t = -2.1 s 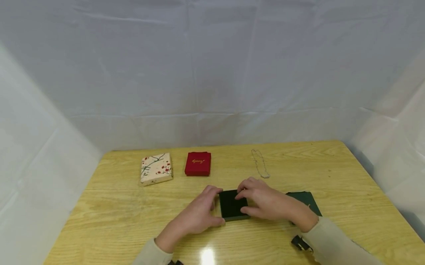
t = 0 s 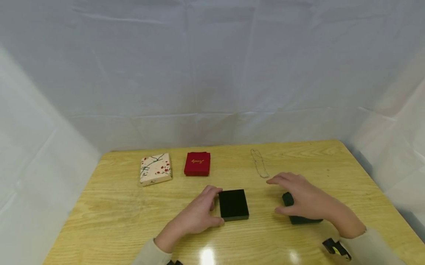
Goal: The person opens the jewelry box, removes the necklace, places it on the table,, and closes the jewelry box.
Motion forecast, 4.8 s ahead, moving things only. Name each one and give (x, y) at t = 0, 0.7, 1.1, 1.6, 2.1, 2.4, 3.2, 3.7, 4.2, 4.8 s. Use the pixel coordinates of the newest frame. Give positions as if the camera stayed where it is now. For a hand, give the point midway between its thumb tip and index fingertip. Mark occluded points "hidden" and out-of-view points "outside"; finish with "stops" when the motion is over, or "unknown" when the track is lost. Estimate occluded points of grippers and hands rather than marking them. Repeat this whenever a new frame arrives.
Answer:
green jewelry box lid: (299, 213) (299, 213) (303, 207) (302, 207) (299, 207) (293, 203) (265, 198) (246, 200) (234, 203) (231, 203)
green jewelry box base: (234, 207) (234, 207) (234, 207) (234, 207) (234, 207) (234, 207) (234, 207) (230, 211) (230, 218) (229, 219)
right hand: (263, 194) (283, 201) (287, 205) (287, 207) (285, 204) (279, 201) (254, 193) (237, 197) (227, 199) (224, 200)

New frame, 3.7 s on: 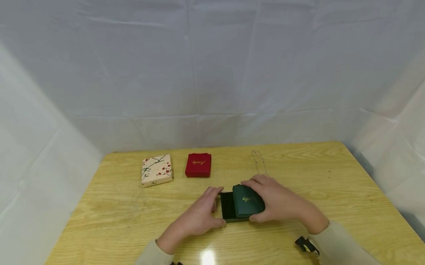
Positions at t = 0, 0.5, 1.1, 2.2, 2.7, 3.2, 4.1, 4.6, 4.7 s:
green jewelry box lid: (249, 200) (237, 203) stops
right hand: (238, 198) (229, 200) (225, 201) (225, 202) (225, 203) (225, 204) (230, 203) (233, 204) (233, 204)

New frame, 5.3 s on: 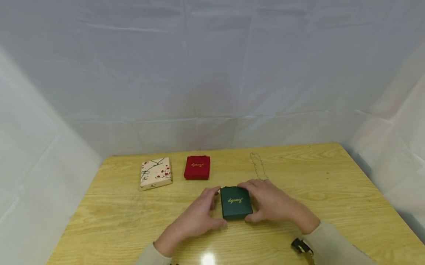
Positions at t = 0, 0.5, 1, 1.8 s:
green jewelry box lid: (236, 202) (241, 185) (239, 171) (235, 164)
left hand: (218, 201) (215, 195) (212, 199) (208, 200)
right hand: (235, 200) (239, 183) (237, 169) (233, 162)

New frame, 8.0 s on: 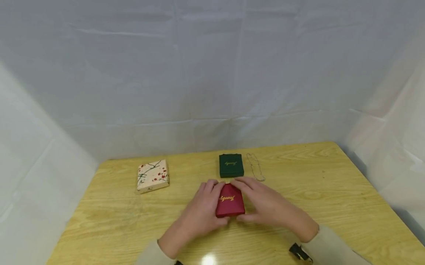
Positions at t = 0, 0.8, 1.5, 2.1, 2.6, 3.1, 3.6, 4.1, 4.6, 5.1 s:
red jewelry box lid: (229, 200) (234, 209) stops
left hand: (221, 197) (226, 206) (224, 207) stops
right hand: (227, 198) (226, 206) (229, 206) (229, 208) (229, 209) stops

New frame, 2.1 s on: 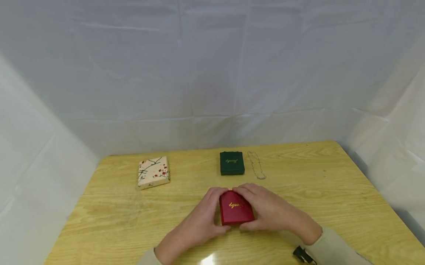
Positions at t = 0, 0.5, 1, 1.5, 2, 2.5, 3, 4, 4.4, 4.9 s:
red jewelry box lid: (236, 207) (235, 208) (236, 208) (235, 208) (234, 208) (234, 208) (234, 209) (233, 209) (236, 208) (248, 207)
right hand: (229, 205) (229, 206) (229, 207) (228, 207) (227, 207) (227, 207) (226, 207) (226, 207) (230, 207) (239, 206)

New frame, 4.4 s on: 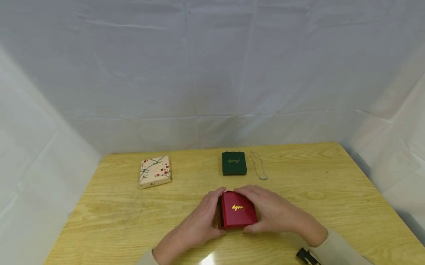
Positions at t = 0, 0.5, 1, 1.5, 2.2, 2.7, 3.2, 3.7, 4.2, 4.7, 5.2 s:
red jewelry box lid: (239, 208) (250, 207) (261, 207) (271, 207) (284, 207) (289, 208) (291, 209) (291, 210) (293, 205) stops
red jewelry box base: (222, 220) (228, 217) stops
right hand: (232, 207) (242, 207) (253, 204) (262, 206) (275, 207) (280, 209) (282, 209) (281, 210) (265, 202) (242, 204) (231, 208)

